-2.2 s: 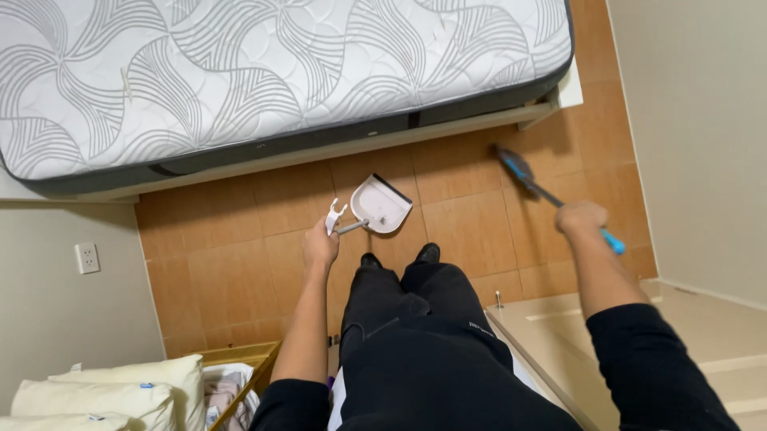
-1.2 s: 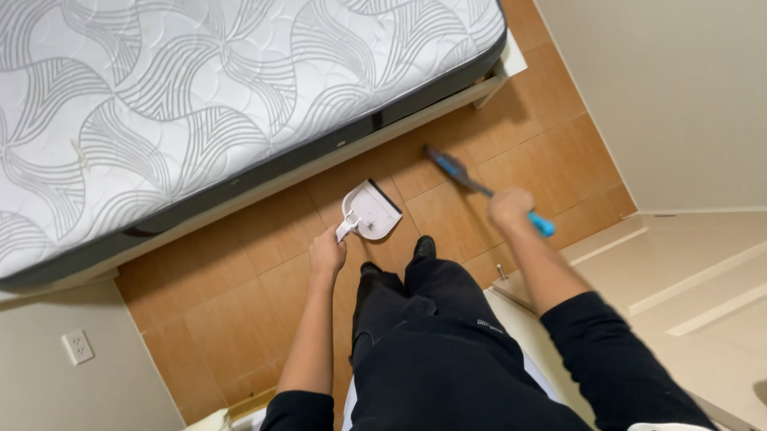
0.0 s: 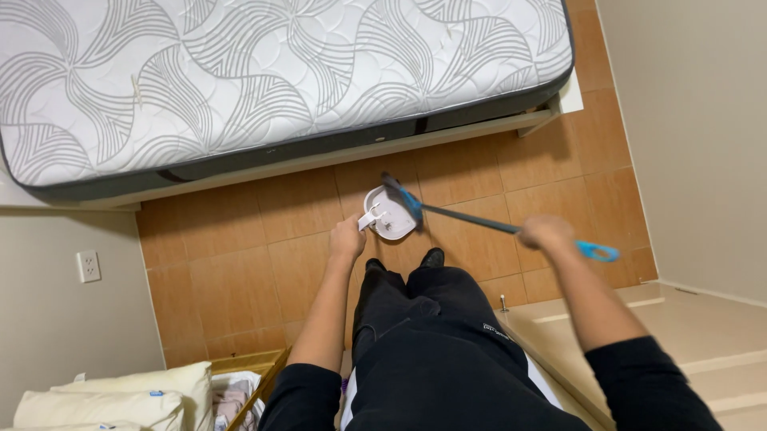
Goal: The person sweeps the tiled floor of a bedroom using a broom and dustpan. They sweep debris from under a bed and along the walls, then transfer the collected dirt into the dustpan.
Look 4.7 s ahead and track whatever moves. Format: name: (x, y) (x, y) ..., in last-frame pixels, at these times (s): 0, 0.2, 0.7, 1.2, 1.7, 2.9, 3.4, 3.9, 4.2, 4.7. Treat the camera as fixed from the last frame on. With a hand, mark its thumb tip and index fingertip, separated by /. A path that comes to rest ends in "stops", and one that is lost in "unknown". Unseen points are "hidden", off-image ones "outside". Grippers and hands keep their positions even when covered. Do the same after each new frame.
blue and gray broom: (479, 220) (521, 207) (460, 237) (555, 237) (510, 253) (544, 231) (472, 221) (512, 196) (476, 230) (514, 203)
white long-handled dustpan: (388, 214) (386, 213) (381, 216) (391, 214) (436, 203) (427, 208) (393, 214) stops
left hand: (359, 229)/(363, 216) (358, 230)/(363, 215) (361, 230)/(361, 216) (367, 227)/(372, 215) (403, 211)/(406, 206) (391, 218)/(392, 212) (366, 229)/(368, 223) (363, 230)/(368, 223) stops
right hand: (527, 236)/(530, 238) (566, 221)/(577, 230) (497, 251)/(496, 250) (597, 271)/(598, 275) (549, 289)/(545, 289) (587, 258)/(585, 252) (507, 236)/(507, 237) (554, 221)/(555, 220) (511, 243)/(513, 244) (565, 225)/(563, 224)

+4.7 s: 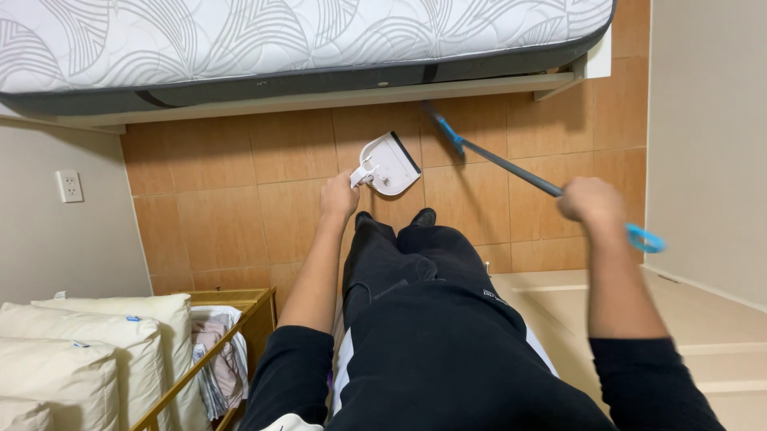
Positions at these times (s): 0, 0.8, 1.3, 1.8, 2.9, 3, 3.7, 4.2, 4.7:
blue and gray broom: (518, 171) (424, 134) (434, 191) (405, 121) (394, 131) (416, 131) (419, 146) (417, 103) (426, 128)
white long-handled dustpan: (386, 166) (366, 207) (403, 250) (419, 238) (451, 202) (454, 203) (469, 208) stops
left hand: (354, 186)/(358, 176) (375, 240)/(366, 237) (431, 265)/(428, 267) (449, 252)/(445, 252) (471, 207)/(468, 214) (473, 207)/(470, 214) (487, 213)/(486, 219) stops
right hand: (568, 201)/(565, 199) (497, 113)/(483, 103) (464, 171)/(469, 167) (437, 63)/(428, 66) (408, 94)/(409, 90) (420, 100)/(420, 95) (431, 104)/(429, 101) (399, 46)/(396, 58) (423, 98)/(421, 95)

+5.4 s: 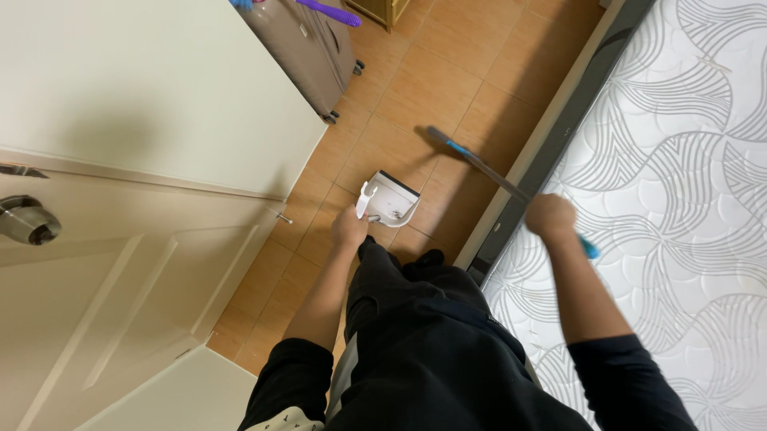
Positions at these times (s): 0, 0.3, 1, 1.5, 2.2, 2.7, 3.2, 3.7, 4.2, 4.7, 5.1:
blue and gray broom: (500, 181) (472, 211) (507, 169) (481, 211) (400, 197) (394, 129) (346, 227) (456, 192) (404, 212) (410, 47) (379, 98)
white long-handled dustpan: (388, 201) (388, 199) (391, 199) (386, 200) (336, 199) (279, 211) (268, 210) (297, 200) (290, 181) (304, 127) (305, 104)
left hand: (366, 213)/(362, 214) (369, 211)/(362, 213) (367, 211)/(365, 211) (356, 214)/(355, 214) (309, 220)/(309, 219) (248, 249)/(246, 250) (240, 239)/(241, 238) (256, 226)/(257, 224) (268, 207)/(264, 209) (272, 160)/(267, 157) (279, 132)/(270, 124)
right hand: (536, 208)/(541, 212) (502, 233)/(503, 236) (539, 201)/(542, 204) (544, 217)/(537, 218) (423, 216)/(428, 217) (429, 136)/(439, 141) (390, 235)/(398, 236) (470, 223)/(480, 226) (448, 232)/(453, 230) (427, 70)/(434, 71) (415, 108)/(422, 112)

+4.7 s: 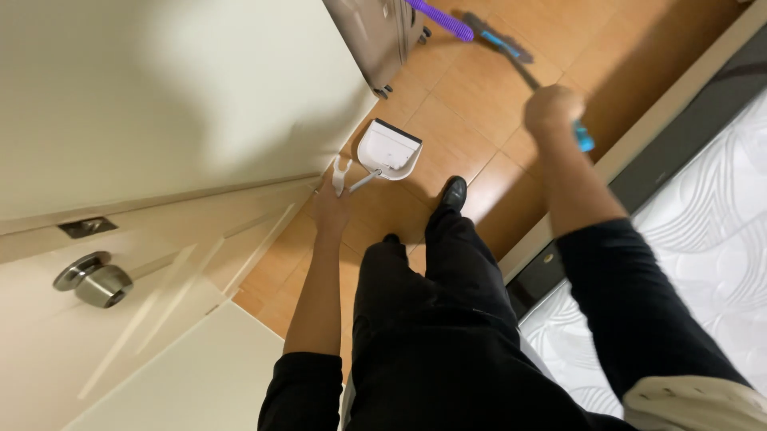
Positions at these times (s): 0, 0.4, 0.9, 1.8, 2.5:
blue and gray broom: (525, 74) (473, 126) (448, 122) (441, 138) (382, 144)
white long-handled dustpan: (386, 152) (391, 126) (359, 149) (351, 191) (342, 210)
left hand: (347, 186)/(341, 179) (359, 156)/(348, 143) (342, 169)/(338, 166) (353, 229)/(347, 229) (358, 231)/(352, 231)
right hand: (539, 108)/(545, 107) (515, 150)/(519, 151) (467, 158)/(473, 158) (493, 124)/(495, 122) (424, 96)/(429, 93)

